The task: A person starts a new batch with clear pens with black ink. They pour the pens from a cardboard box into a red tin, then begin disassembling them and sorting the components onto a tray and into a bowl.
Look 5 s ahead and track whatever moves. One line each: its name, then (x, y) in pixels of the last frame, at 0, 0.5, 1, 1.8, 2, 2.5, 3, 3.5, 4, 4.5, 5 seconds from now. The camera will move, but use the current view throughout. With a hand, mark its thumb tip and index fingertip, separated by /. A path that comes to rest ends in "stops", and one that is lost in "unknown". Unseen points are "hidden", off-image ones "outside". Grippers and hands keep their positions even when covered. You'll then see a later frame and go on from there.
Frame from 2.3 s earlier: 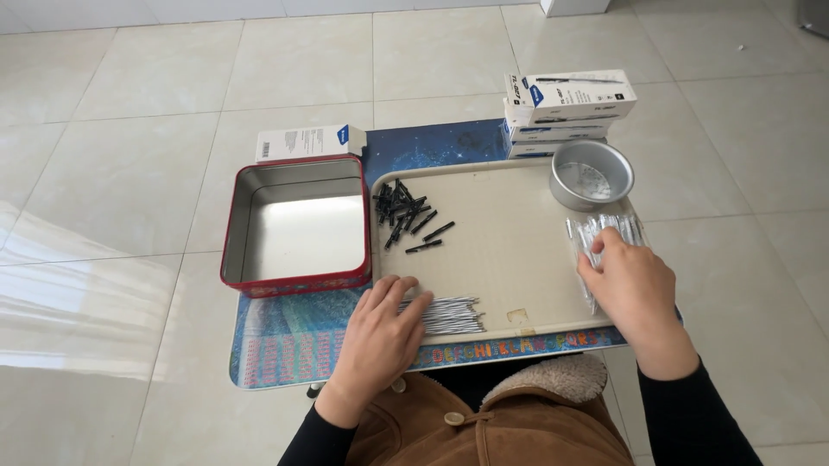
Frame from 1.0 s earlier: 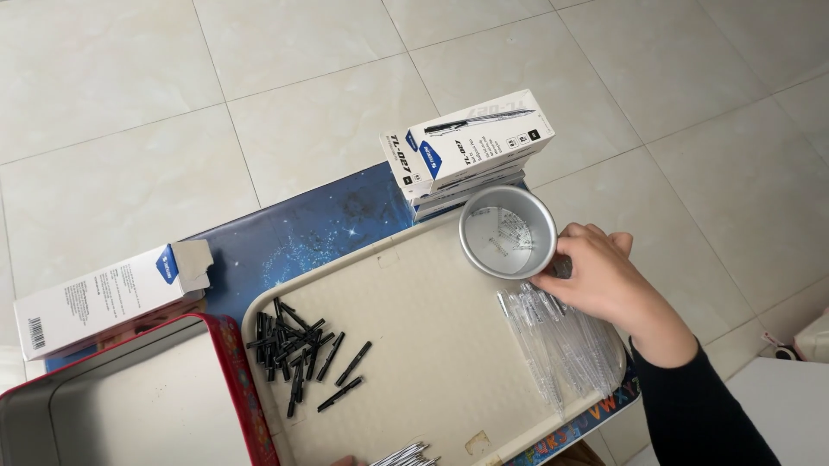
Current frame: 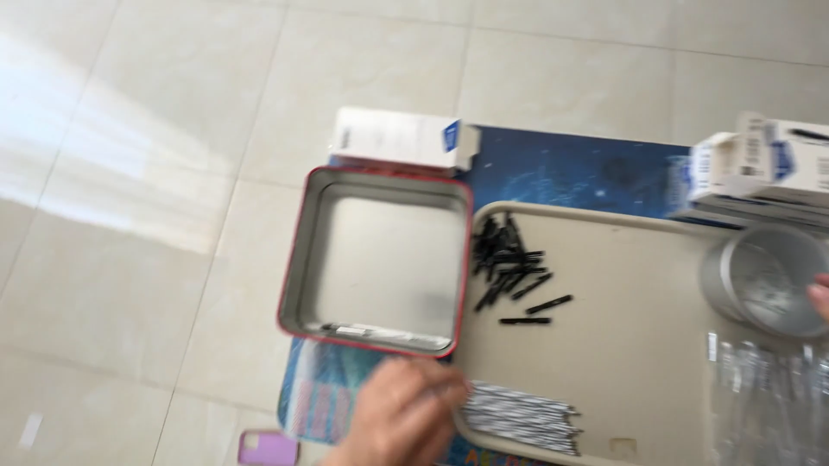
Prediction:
clear pen barrel: (385, 335) hidden hidden outside (488, 444) (439, 433) (587, 314) (586, 316) (578, 311) (590, 293) (584, 306)
black pen clicker: hidden hidden hidden hidden hidden hidden (560, 307) (556, 309) (545, 301) (505, 281) hidden
left hand: (449, 417)/(467, 390) (402, 340)/(374, 362) (362, 339)/(368, 347) (536, 296)/(567, 284) (469, 368)/(498, 358) (420, 437)/(424, 428) (586, 330)/(601, 299) (538, 320)/(555, 307) (527, 298)/(526, 296) (471, 282)/(485, 290) (481, 266)/(506, 238)

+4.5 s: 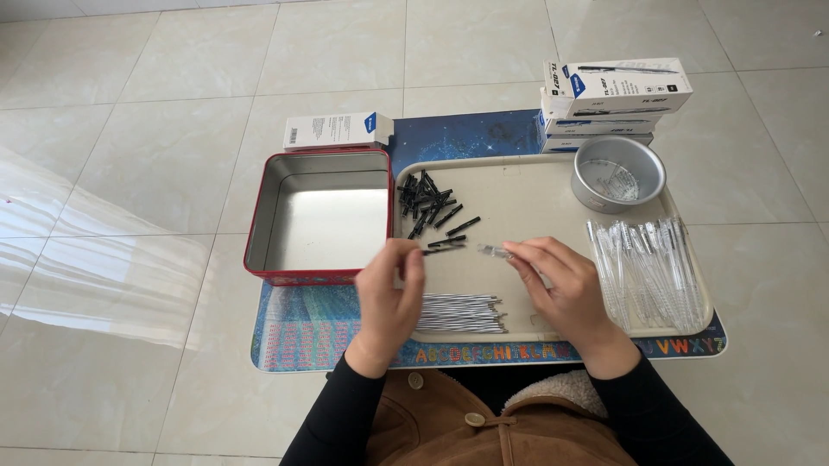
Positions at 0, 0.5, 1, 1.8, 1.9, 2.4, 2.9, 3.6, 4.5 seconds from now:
clear pen barrel: (508, 255) (500, 260) (497, 264) (538, 268) (536, 270) (523, 241) (549, 241) (575, 274) hidden
white ink refill: hidden hidden hidden hidden hidden hidden (507, 266) (503, 285) (467, 288)
left hand: (414, 253)/(427, 260) (431, 253)/(446, 227) (469, 286)/(487, 278) (501, 315)/(516, 329) (501, 316)/(513, 331) (475, 289)/(480, 272) (481, 278)/(490, 272) (479, 289)/(494, 284) (455, 292)/(452, 286)
right hand: (512, 258)/(502, 248) (508, 256)/(494, 260) (501, 246)/(469, 256) (545, 256)/(573, 214) (546, 257)/(571, 222) (534, 223)/(545, 194) (581, 215)/(597, 199) (518, 273)/(516, 281) (672, 202)/(643, 228)

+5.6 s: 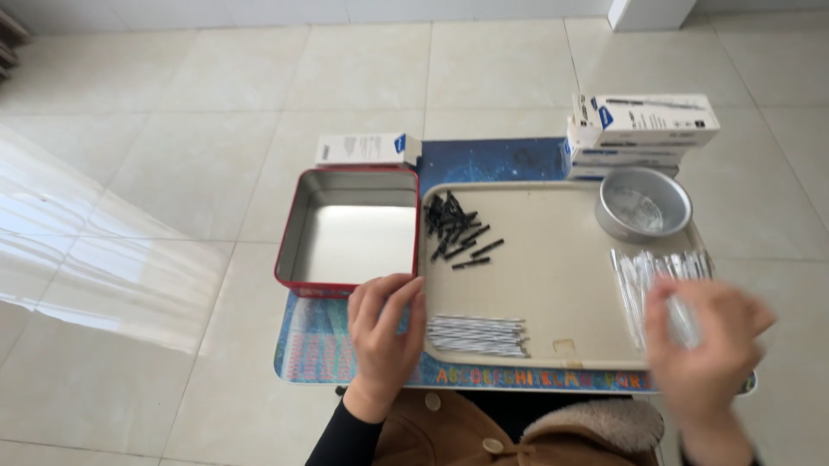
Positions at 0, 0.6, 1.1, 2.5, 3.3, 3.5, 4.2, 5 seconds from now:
white ink refill: (479, 318) (479, 318) (479, 318) (479, 318) (479, 318) (479, 318) (477, 316) (526, 301)
left hand: (416, 289)/(421, 283) (498, 352)/(479, 308) (497, 352)/(480, 312) (500, 360)/(483, 314) (464, 282)/(464, 284) (472, 324)/(463, 322) (463, 323)/(465, 318) (502, 335)/(519, 305)
right hand: (662, 285)/(666, 290) (527, 328)/(526, 328) (533, 326)/(525, 313) outside/(764, 437) (706, 263)/(699, 242) (659, 220)/(654, 221) (620, 224)/(626, 212) (638, 247)/(624, 250)

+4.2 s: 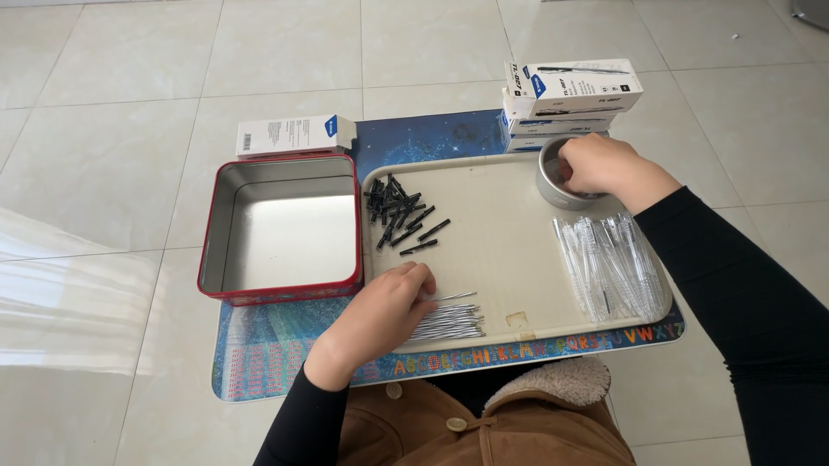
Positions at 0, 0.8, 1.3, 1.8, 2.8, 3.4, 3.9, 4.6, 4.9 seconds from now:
white ink refill: (440, 298) (491, 278) (576, 341) (570, 330) (545, 329) (552, 325) (551, 305) hidden hidden
clear pen barrel: hidden hidden hidden hidden (614, 256) (601, 255) (568, 284) (581, 265) (569, 265)
black pen clicker: (418, 247) (418, 247) (418, 247) (418, 247) (418, 247) (418, 247) (418, 247) (455, 251) (478, 253)
small metal spring: hidden hidden (596, 289) (588, 297) (558, 308) hidden hidden hidden hidden
left hand: (427, 307)/(428, 301) (468, 316)/(481, 283) (546, 377)/(583, 325) (545, 369)/(571, 327) (524, 359)/(547, 327) (527, 364)/(549, 333) (529, 336)/(532, 264) (416, 247)/(432, 241) (473, 245)/(471, 245)
right hand: (568, 189)/(572, 176) (591, 211)/(577, 215) (596, 295)/(577, 283) (579, 306)/(572, 288) (585, 262)/(590, 263) (608, 253)/(590, 257) (567, 282)/(557, 280) (586, 270)/(576, 257) (573, 273)/(564, 261)

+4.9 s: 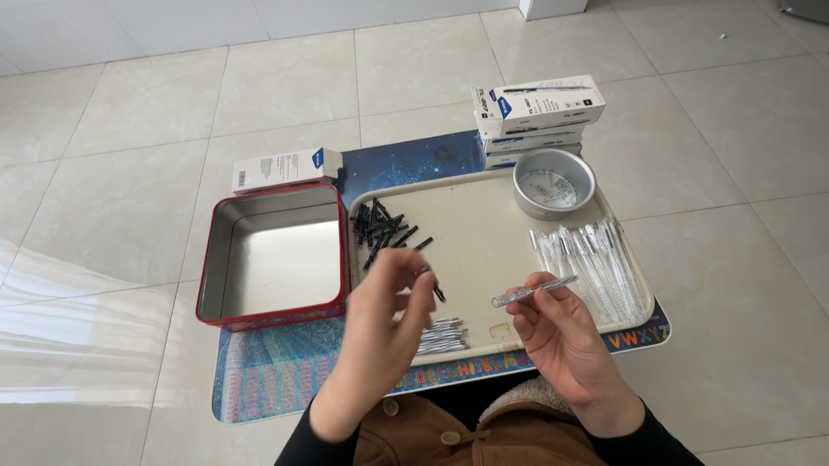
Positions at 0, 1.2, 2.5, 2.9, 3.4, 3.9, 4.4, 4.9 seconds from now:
clear pen barrel: (534, 290) (536, 299) (530, 313) (530, 296) (527, 315) (405, 270) (314, 236) (448, 207)
black pen clicker: (434, 286) (471, 300) (460, 321) (487, 298) (463, 317) (371, 282) (306, 257) (360, 230)
left hand: (427, 279)/(426, 279) (463, 311)/(455, 295) (480, 324)/(463, 305) (483, 321)/(473, 292) (483, 321)/(476, 310) (402, 296)/(403, 301) (310, 250)/(306, 258) (425, 211)/(432, 185)
right hand: (537, 298)/(529, 286) (528, 306)/(525, 296) (509, 320)/(505, 310) (527, 301)/(522, 289) (497, 328)/(498, 318) (502, 320)/(499, 298) (530, 295)/(529, 283) (595, 280)/(593, 268)

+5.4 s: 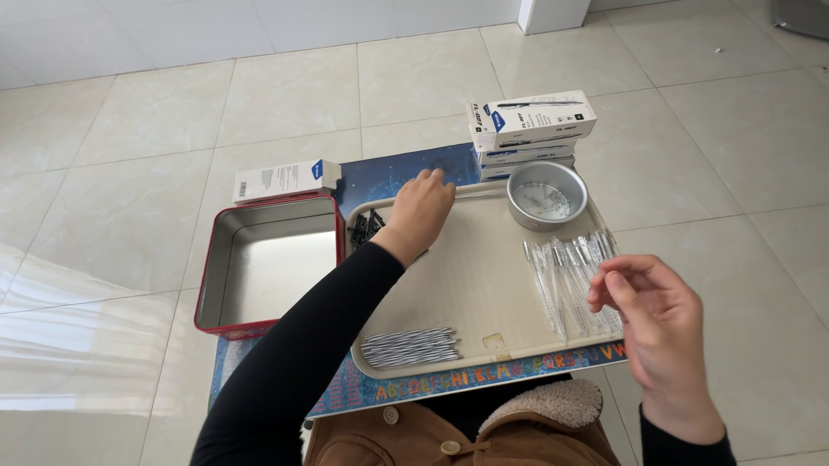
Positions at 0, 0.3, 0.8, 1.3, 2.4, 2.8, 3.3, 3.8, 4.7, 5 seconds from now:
black pen clicker: (403, 211) (428, 199) stops
white ink refill: hidden hidden hidden (396, 331) (452, 325) (454, 332) (492, 336) (492, 335) (467, 331) (462, 330)
small metal spring: hidden hidden hidden hidden hidden hidden (529, 299) (513, 314) (480, 316) (476, 314)
clear pen barrel: hidden hidden hidden hidden hidden hidden hidden hidden (540, 273) (523, 266)
left hand: (424, 206)/(438, 208) (418, 281)/(412, 278) (391, 283)/(385, 277) (384, 343)/(384, 334) (436, 339)/(445, 335) (441, 347)/(449, 339) (471, 365)/(485, 343) (474, 364)/(490, 338) (450, 358)/(464, 332) (443, 354)/(458, 329)
right hand: (609, 281)/(604, 271) (606, 266)/(604, 255) (551, 201)/(548, 197) (517, 208)/(522, 200) (559, 204)/(557, 193) (531, 203)/(532, 196) (534, 279)/(527, 271) (517, 301)/(516, 295) (530, 278)/(541, 275) (524, 279)/(528, 265)

